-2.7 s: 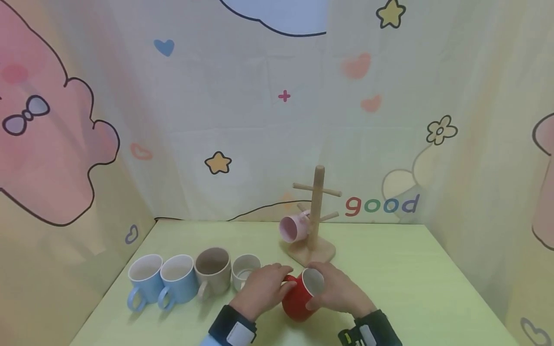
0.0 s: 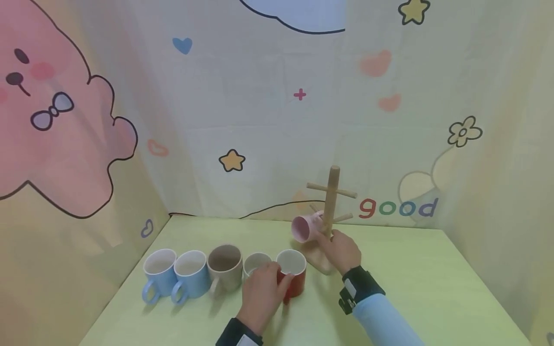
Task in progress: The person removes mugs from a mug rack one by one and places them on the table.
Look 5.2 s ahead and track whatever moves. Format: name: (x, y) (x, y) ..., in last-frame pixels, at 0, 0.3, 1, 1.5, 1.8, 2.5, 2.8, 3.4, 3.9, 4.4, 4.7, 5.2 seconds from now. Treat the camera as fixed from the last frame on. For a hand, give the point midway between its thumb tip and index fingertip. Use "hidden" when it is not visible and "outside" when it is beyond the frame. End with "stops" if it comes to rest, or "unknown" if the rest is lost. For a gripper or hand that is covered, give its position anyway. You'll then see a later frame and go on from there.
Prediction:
pink mug: (306, 228) (307, 227) (324, 241) (337, 245) (335, 244) (336, 243) (337, 245) (334, 246) (337, 253) (339, 275) (342, 287) (341, 278)
wooden mug rack: (329, 218) (329, 217) (342, 219) (351, 217) stops
left hand: (289, 269) (286, 260) (287, 263) (288, 260) (296, 257) (299, 241) (301, 241) (304, 238) (319, 235) (330, 263) (329, 277) (330, 285)
right hand: (321, 232) (320, 230) (351, 224) (371, 222) (356, 231) (343, 240) (345, 241) (342, 240) (341, 246) (342, 264) (344, 274) (364, 251)

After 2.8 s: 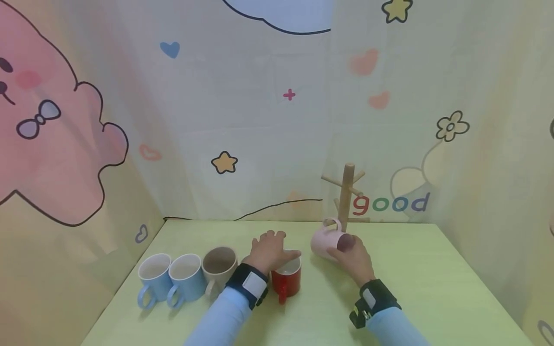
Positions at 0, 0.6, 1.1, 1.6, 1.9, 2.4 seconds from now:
pink mug: (332, 243) (328, 244) (330, 250) (333, 272) (336, 283) (335, 275)
left hand: (296, 240) (298, 237) (313, 234) (324, 261) (323, 275) (325, 282)
right hand: (339, 238) (336, 238) (334, 244) (336, 261) (337, 271) (358, 247)

